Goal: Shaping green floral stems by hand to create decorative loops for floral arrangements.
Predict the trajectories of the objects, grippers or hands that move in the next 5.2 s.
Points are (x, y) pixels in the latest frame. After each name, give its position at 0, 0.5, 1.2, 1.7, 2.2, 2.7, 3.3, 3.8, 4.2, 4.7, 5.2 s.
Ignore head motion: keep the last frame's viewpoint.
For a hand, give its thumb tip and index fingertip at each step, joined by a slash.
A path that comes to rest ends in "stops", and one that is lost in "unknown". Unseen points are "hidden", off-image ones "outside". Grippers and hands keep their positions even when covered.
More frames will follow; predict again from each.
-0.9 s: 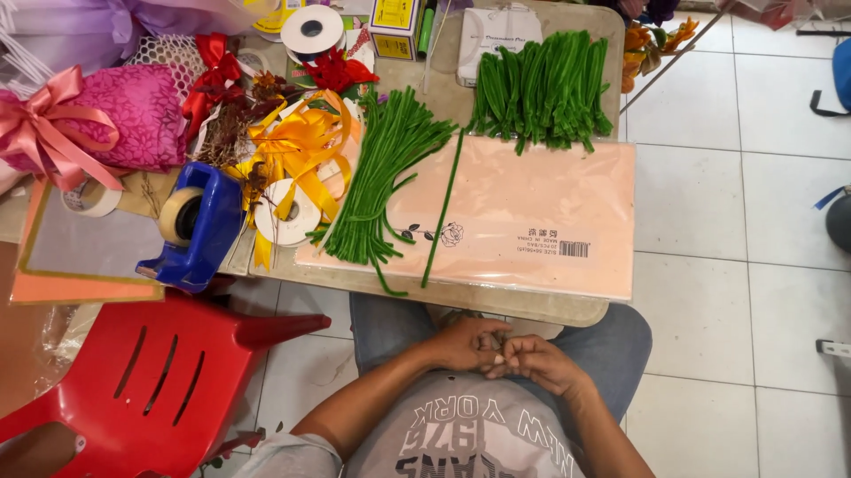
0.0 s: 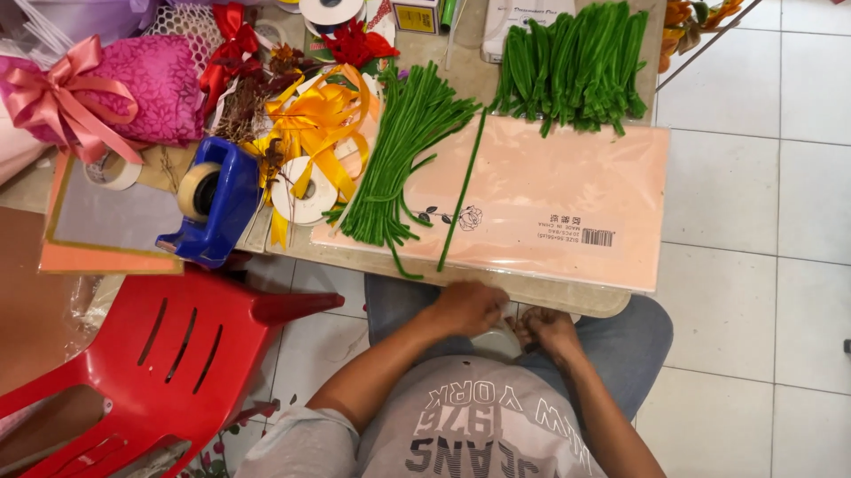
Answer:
green pipe cleaner stem: (461, 190) (461, 190) (461, 190) (461, 190) (461, 190) (449, 183) (454, 158) (477, 189) (476, 201) (528, 207) (525, 209)
green pipe cleaner stem: hidden hidden hidden hidden hidden hidden (460, 147) (482, 173) (470, 190) (520, 205) (527, 201)
left hand: (501, 313)/(504, 306) (402, 161)/(395, 153) (385, 140)/(387, 151) (370, 133)/(373, 125) (432, 146)/(411, 130) (443, 192)/(438, 195) (461, 159)/(474, 164) (486, 188)/(497, 189) (476, 189)/(493, 196) (524, 246)/(538, 247) (520, 238)/(528, 255)
right hand: (524, 320)/(520, 319) (509, 336)/(507, 313) (510, 336)/(511, 321) (508, 339)/(507, 322) (510, 334)/(507, 320) (510, 340)/(508, 324) (527, 288)/(526, 259) (485, 267)/(465, 276) (487, 283)/(476, 299) (514, 276)/(503, 292) (513, 281)/(499, 297)

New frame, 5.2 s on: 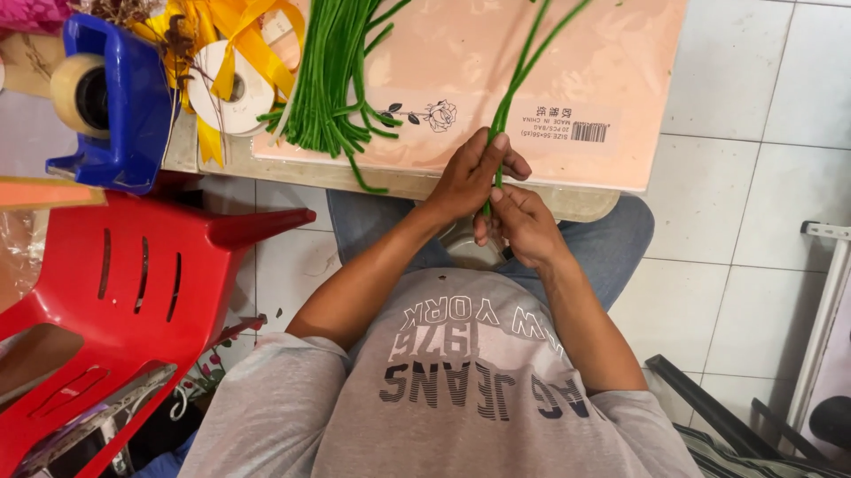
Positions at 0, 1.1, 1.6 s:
green pipe cleaner stem: (508, 98) (501, 83) (510, 87)
left hand: (502, 137)/(511, 158) (514, 174)/(514, 166) (514, 186)/(514, 178)
right hand: (493, 189)/(477, 207) (487, 203)/(488, 208) (487, 210)/(485, 215)

